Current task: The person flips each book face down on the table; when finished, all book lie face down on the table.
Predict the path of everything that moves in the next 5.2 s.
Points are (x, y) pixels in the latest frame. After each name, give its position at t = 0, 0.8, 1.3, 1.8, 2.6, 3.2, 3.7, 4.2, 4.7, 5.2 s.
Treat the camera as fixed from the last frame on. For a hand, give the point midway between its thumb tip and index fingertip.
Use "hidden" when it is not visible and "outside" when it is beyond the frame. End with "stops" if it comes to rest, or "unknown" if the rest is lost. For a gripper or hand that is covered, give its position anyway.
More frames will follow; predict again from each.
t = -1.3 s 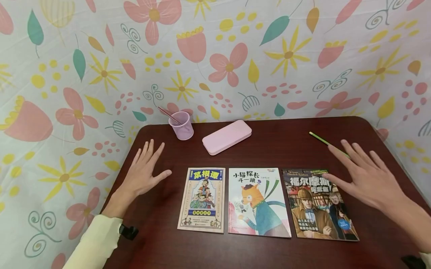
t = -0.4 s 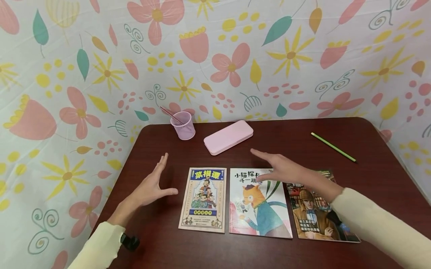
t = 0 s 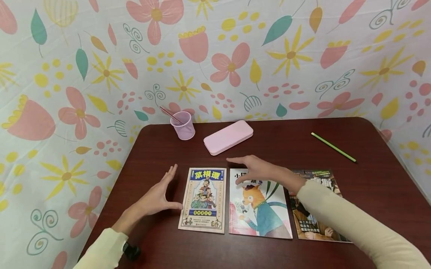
beige book with blue title banner: (203, 199) (203, 199) (203, 199) (202, 196) (202, 194) (200, 190) (199, 184) (199, 182) (201, 180) (199, 175)
left hand: (188, 185) (196, 204) (196, 204) (196, 194) (195, 188) (195, 191) (192, 190) (202, 196) (204, 198) (203, 193)
right hand: (238, 171) (227, 174) (226, 175) (226, 174) (227, 170) (227, 164) (228, 157) (227, 154) (229, 149) (230, 144)

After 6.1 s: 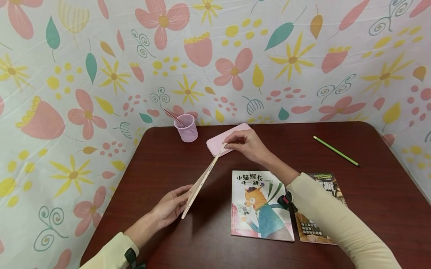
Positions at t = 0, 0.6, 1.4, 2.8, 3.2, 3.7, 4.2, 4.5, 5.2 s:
beige book with blue title banner: (203, 179) (205, 175) (208, 172) (209, 183) (208, 187) (208, 192) (209, 194) stops
left hand: (199, 190) (196, 187) (191, 185) (194, 196) (194, 205) (194, 213) (196, 218) stops
right hand: (232, 145) (228, 145) (234, 149) (234, 154) (235, 159) (234, 165) (234, 169) stops

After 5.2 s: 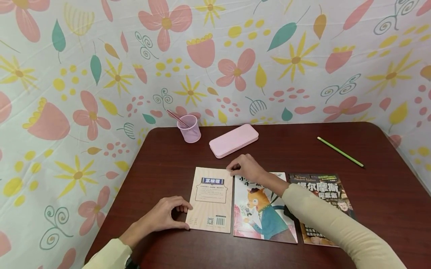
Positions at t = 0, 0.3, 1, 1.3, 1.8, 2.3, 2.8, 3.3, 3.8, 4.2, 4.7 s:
left hand: (198, 219) (197, 219) (190, 176) (202, 162) (228, 173) (242, 201) (247, 215) (247, 216) (247, 212) (247, 209) (248, 208)
right hand: (235, 172) (235, 172) (249, 163) (262, 165) (281, 172) (288, 176) stops

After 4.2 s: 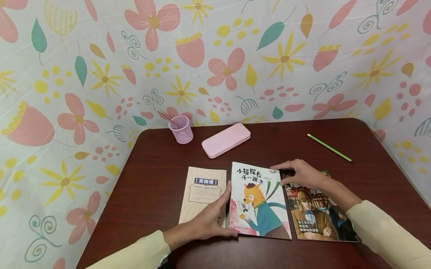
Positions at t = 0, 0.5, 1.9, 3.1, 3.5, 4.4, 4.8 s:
white picture book with cartoon cat: (259, 200) (259, 200) (257, 186) (259, 163) (262, 165) (258, 165) (257, 175)
left hand: (241, 208) (242, 207) (241, 203) (230, 185) (229, 182) (226, 182) (229, 191)
right hand: (282, 176) (281, 176) (286, 164) (297, 146) (299, 141) (290, 135) (284, 143)

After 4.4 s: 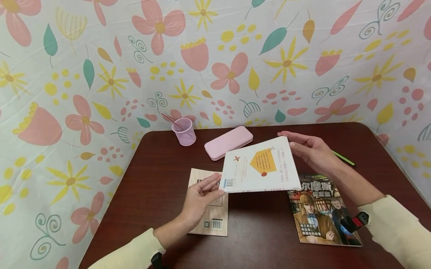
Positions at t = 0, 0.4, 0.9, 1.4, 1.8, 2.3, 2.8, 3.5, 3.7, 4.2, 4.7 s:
white picture book with cartoon cat: (261, 167) (260, 177) (259, 185) (257, 188) (257, 188) (257, 190) (257, 193) stops
left hand: (228, 184) (231, 193) (237, 204) (239, 211) (239, 213) (239, 214) (239, 215) (239, 210) (237, 201) (234, 185) (234, 189)
right hand: (292, 138) (287, 146) (283, 156) (280, 159) (278, 158) (275, 160) (272, 161) (269, 160) (271, 161) (289, 179) (294, 190)

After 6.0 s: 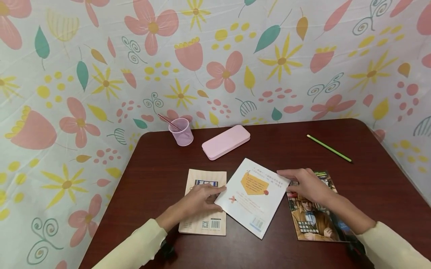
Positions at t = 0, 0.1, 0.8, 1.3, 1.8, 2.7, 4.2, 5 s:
white picture book with cartoon cat: (253, 196) (253, 196) (253, 199) (254, 200) (256, 201) stops
left hand: (231, 200) (231, 201) (232, 210) (235, 218) (237, 223) (236, 224) (236, 183) (270, 176)
right hand: (288, 180) (287, 179) (282, 174) (280, 174) (279, 174) (278, 175) (298, 164) (327, 167)

